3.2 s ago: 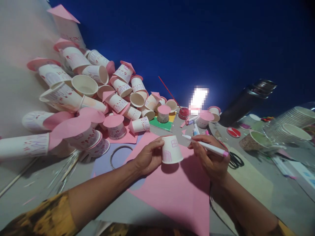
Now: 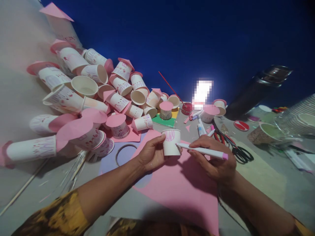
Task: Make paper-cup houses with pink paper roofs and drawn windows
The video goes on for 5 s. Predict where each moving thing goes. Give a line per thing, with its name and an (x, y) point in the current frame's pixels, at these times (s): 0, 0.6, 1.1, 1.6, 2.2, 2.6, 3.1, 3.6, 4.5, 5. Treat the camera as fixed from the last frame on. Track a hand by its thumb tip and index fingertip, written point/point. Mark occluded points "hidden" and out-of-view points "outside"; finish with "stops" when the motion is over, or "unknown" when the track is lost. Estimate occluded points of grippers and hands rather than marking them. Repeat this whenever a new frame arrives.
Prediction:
white marker with pink end: (203, 151) (203, 151) (203, 154) (204, 151) (207, 149) (207, 154) (204, 157) (209, 153) (207, 152) (206, 153)
right hand: (191, 151)/(188, 149) (191, 150)/(189, 150) (193, 153)/(189, 153) (192, 150)/(191, 149) (195, 148)/(193, 150) (196, 153)/(192, 155) (193, 156)/(188, 158) (196, 151)/(194, 154) (195, 151)/(194, 154) (193, 152)/(191, 153)

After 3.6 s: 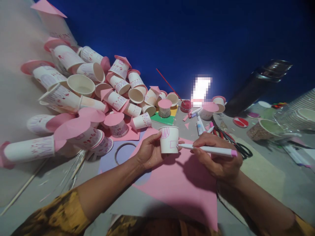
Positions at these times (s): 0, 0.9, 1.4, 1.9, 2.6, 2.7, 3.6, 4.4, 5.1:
white marker with pink end: (207, 149) (205, 149) (204, 150) (209, 146) (206, 147) (200, 152) (196, 152) (198, 151) (200, 149)
right hand: (194, 148)/(192, 151) (193, 148)/(192, 151) (191, 149)/(189, 150) (196, 145)/(194, 145) (194, 145)/(192, 144) (189, 153)/(187, 151) (186, 151)/(182, 152) (188, 150)/(183, 152) (189, 148)/(187, 149)

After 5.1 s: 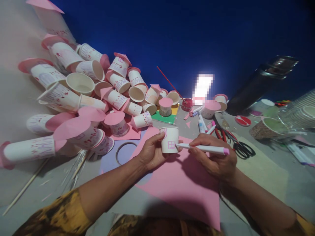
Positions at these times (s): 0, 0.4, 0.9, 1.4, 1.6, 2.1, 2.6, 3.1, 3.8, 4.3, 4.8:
white paper cup with pink drawn windows: (169, 140) (170, 140) (172, 143) (171, 142) (171, 141) (178, 144) (174, 124) (178, 135) (166, 138) (168, 135) (168, 136)
white marker with pink end: (203, 148) (202, 149) (199, 151) (206, 147) (207, 143) (198, 135) (199, 134) (201, 133) (207, 136) (169, 141) (169, 141)
left hand: (166, 132)/(176, 133) (166, 133)/(175, 133) (171, 136)/(174, 130) (169, 134)/(175, 132) (167, 133)/(175, 132) (175, 139)/(176, 126) (170, 129)/(170, 124) (169, 128)/(174, 128) (161, 133)/(163, 126) (166, 131)/(168, 126) (165, 131)/(167, 126)
right hand: (191, 147)/(189, 149) (192, 148)/(188, 150) (187, 151)/(185, 150) (194, 144)/(192, 148) (195, 141)/(194, 142) (191, 137)/(187, 132) (192, 135)/(190, 131) (194, 132)/(190, 131) (207, 143)/(200, 135) (213, 146)/(205, 141) (208, 123)/(208, 124)

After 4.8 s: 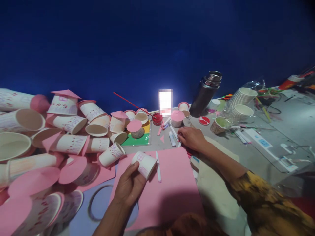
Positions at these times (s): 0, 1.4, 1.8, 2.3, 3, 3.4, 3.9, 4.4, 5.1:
white paper cup with pink drawn windows: (144, 165) (136, 168) (135, 167) (140, 167) (139, 173) (140, 174) (139, 174) (143, 174) (143, 177)
white marker with lavender-blue end: (180, 142) (181, 141) (180, 144) (183, 140) (168, 175) (168, 178) (171, 174) stops
left hand: (140, 161)/(142, 153) (130, 165)/(136, 154) (131, 165)/(135, 155) (134, 158)/(146, 153) (138, 161)/(141, 163) (138, 160)/(141, 164) (135, 161)/(140, 165) (134, 161)/(148, 158) (138, 165)/(145, 160)
right hand: (179, 135)/(179, 135) (188, 150)/(184, 144) (182, 143)/(180, 142) (179, 141)/(176, 148) (155, 183)/(152, 183) (155, 183)/(153, 186) (158, 178)/(156, 182) (160, 177)/(158, 181) (157, 182)/(155, 185)

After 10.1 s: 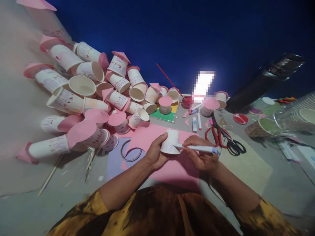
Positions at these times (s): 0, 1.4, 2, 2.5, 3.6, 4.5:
white paper cup with pink drawn windows: (170, 142) (169, 141) (170, 141) (169, 140) (163, 136) (164, 130)
white marker with lavender-blue end: (196, 148) (197, 152) (194, 152) (207, 142) (202, 139) (189, 132)
left hand: (167, 132)/(174, 134) (166, 133)/(175, 132) (168, 133)/(174, 131) (164, 131)/(175, 131) (158, 128)/(167, 130) (160, 130)/(162, 121)
right hand: (184, 151)/(181, 149) (186, 153)/(183, 151) (184, 153)/(181, 153) (195, 142)/(193, 142) (193, 136)/(190, 133) (194, 134)/(183, 128)

